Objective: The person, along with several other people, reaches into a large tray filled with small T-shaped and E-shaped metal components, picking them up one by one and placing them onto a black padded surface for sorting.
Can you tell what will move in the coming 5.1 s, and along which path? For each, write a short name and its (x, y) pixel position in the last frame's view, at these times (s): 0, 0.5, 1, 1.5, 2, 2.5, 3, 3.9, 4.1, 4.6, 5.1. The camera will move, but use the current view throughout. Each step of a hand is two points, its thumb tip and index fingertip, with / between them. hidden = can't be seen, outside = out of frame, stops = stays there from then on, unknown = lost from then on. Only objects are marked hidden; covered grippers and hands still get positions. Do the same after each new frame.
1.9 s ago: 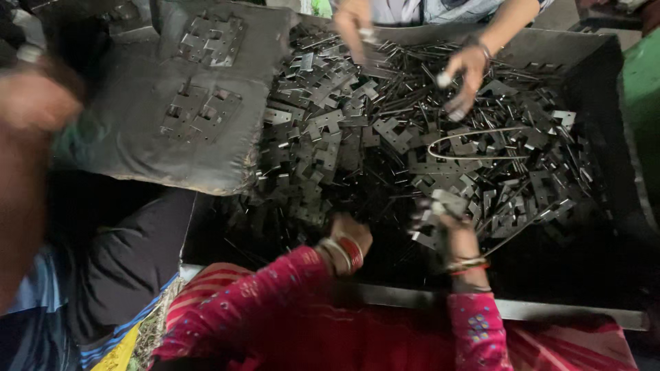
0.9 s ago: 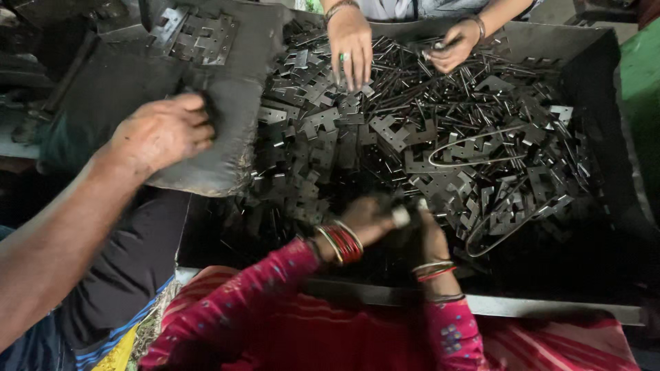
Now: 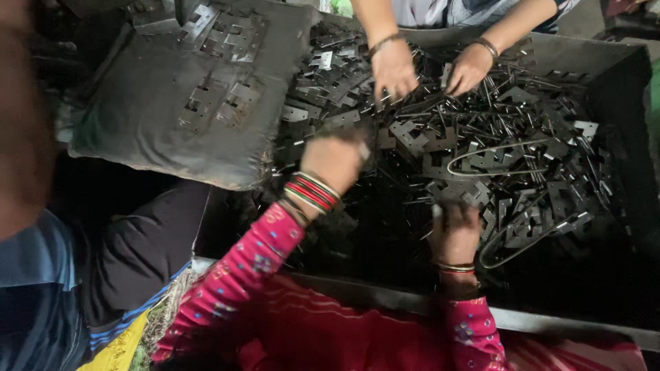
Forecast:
metal hinge leaf: hidden hidden hidden (398, 211) (410, 225) (244, 85) (235, 109) (235, 109) (235, 109) hidden hidden
metal hinge leaf: hidden hidden hidden hidden hidden hidden hidden (396, 208) (396, 208) (418, 228) (250, 90)
left hand: (348, 159)/(349, 155) (359, 256)/(358, 248) (362, 225)/(360, 222) (385, 196)/(389, 184) (406, 227)/(402, 217) (251, 107)/(245, 94) (365, 214)/(363, 214) (383, 205)/(388, 192) (387, 200)/(389, 189) (411, 245)/(409, 206) (253, 108)/(250, 101)
right hand: (439, 212)/(445, 203) (536, 225)/(507, 211) (419, 227)/(434, 227) (505, 221)/(484, 222) (426, 224)/(415, 216) (437, 254)/(461, 249) (463, 236)/(477, 229) (449, 233)/(458, 230) (423, 236)/(434, 229) (430, 231)/(416, 228) (475, 239)/(491, 226)

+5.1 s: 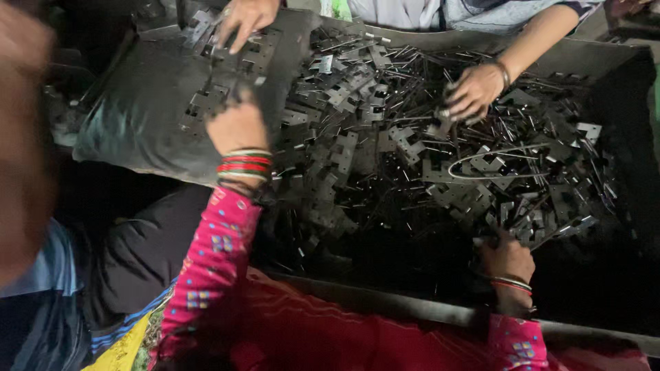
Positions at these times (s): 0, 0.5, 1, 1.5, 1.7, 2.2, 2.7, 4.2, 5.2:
metal hinge leaf: (243, 91) (220, 109) (220, 109) (220, 109) (220, 109) (220, 109) hidden hidden hidden
metal hinge leaf: hidden hidden hidden (368, 185) (370, 215) (403, 222) (257, 100) (240, 108) (240, 108)
left hand: (249, 109)/(246, 102) (359, 208)/(357, 207) (341, 209)/(339, 203) (370, 186)/(360, 173) (384, 200)/(365, 185) (401, 233)/(396, 196) (274, 122)/(277, 93) (349, 215)/(347, 214) (385, 186)/(382, 169)
right hand: (476, 238)/(492, 225) (522, 228)/(516, 231) (500, 237)/(494, 223) (420, 229)/(420, 217) (454, 223)/(462, 213) (424, 219)/(410, 212) (444, 209)/(463, 189) (418, 228)/(420, 212) (459, 214)/(451, 208)

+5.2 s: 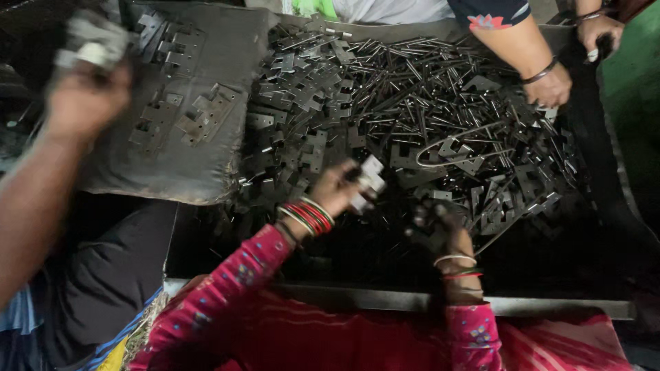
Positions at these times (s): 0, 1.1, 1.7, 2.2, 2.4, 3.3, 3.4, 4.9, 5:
metal hinge leaf: (367, 182) (355, 169) (112, 116) (149, 119) stops
metal hinge leaf: hidden hidden hidden hidden (313, 143) (392, 187) (410, 213) hidden hidden
left hand: (366, 184)/(362, 167) (348, 181)/(352, 158) (125, 125)/(116, 109) (324, 160)/(319, 158) (326, 165)/(325, 155) (388, 195)/(389, 181) (410, 228)/(409, 210) (312, 157)/(308, 154) (316, 178)/(314, 180)
right hand: (439, 207)/(432, 202) (479, 229)/(478, 223) (464, 232)/(453, 226) (499, 221)/(486, 216) (475, 222)/(469, 216) (451, 223)/(437, 219) (435, 220)/(422, 217) (448, 224)/(460, 214) (471, 225)/(477, 214)

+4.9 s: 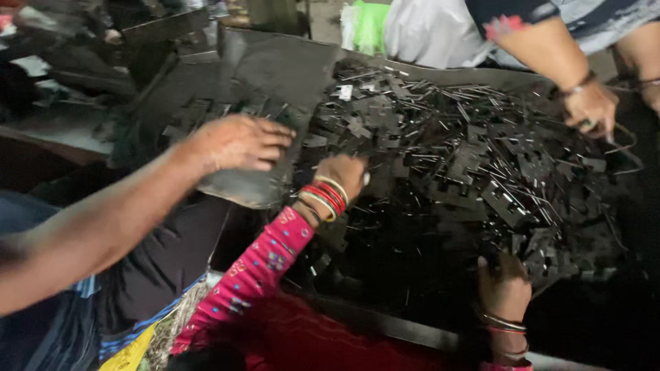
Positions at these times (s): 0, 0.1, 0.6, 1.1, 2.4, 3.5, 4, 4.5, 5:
metal hinge leaf: hidden hidden (393, 187) (406, 174) (264, 118) (264, 118) (264, 118) (264, 118) hidden
metal hinge leaf: hidden hidden hidden hidden hidden (377, 201) (380, 204) (412, 226) (377, 160)
left hand: (360, 174)/(356, 171) (358, 195)/(355, 197) (376, 198)/(375, 188) (395, 182)/(394, 174) (354, 176)/(350, 175) (387, 201)/(387, 181) (387, 195)/(384, 181) (425, 237)/(413, 214) (363, 167)/(361, 150)
right hand: (486, 261)/(499, 252) (511, 264)/(519, 254) (463, 263)/(478, 260) (511, 262)/(500, 256) (510, 247)/(508, 245) (419, 255)/(432, 250) (403, 255)/(416, 254) (454, 243)/(442, 235) (439, 231)/(448, 214)

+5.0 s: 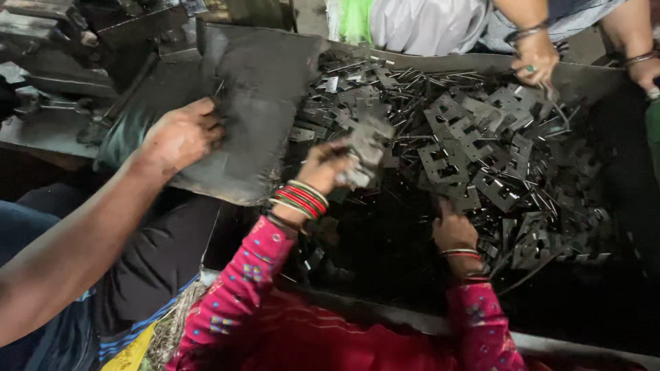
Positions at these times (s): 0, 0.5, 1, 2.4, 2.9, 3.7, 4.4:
metal hinge leaf: (366, 151) (229, 118) (224, 128) hidden hidden hidden hidden
metal hinge leaf: hidden hidden hidden (394, 190) (411, 206) (241, 102) (246, 113)
left hand: (350, 159)/(348, 142) (237, 129)/(226, 112) (349, 196)/(350, 188) (389, 196)/(386, 189) (413, 208)/(403, 192) (245, 130)/(238, 112) (346, 213)/(345, 211)
right hand: (433, 218)/(441, 201) (439, 228)/(450, 200) (456, 226)/(456, 216) (420, 233)/(418, 217) (475, 228)/(466, 221) (491, 223)/(512, 233) (534, 241)/(544, 225)

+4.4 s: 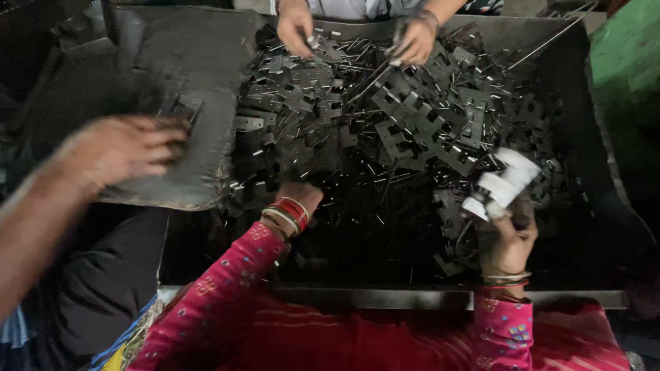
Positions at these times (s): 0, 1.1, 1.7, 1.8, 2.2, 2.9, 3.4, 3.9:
metal hinge leaf: hidden (372, 201) (295, 127) (237, 112) (167, 128) hidden hidden hidden
metal hinge leaf: hidden hidden hidden hidden hidden hidden (340, 210) (368, 208)
left hand: (311, 203)/(310, 201) (371, 206)/(367, 192) (284, 153)/(280, 138) (232, 138)/(227, 128) (251, 139)/(246, 135) (302, 199)/(300, 201) (333, 195)/(330, 179) (370, 217)/(365, 199)
right hand: (492, 207)/(501, 189) (416, 204)/(403, 202) (441, 214)/(453, 208) (441, 215)/(453, 207) (450, 212)/(455, 206) (405, 204)/(421, 201) (421, 200)/(422, 193) (393, 210)/(385, 204)

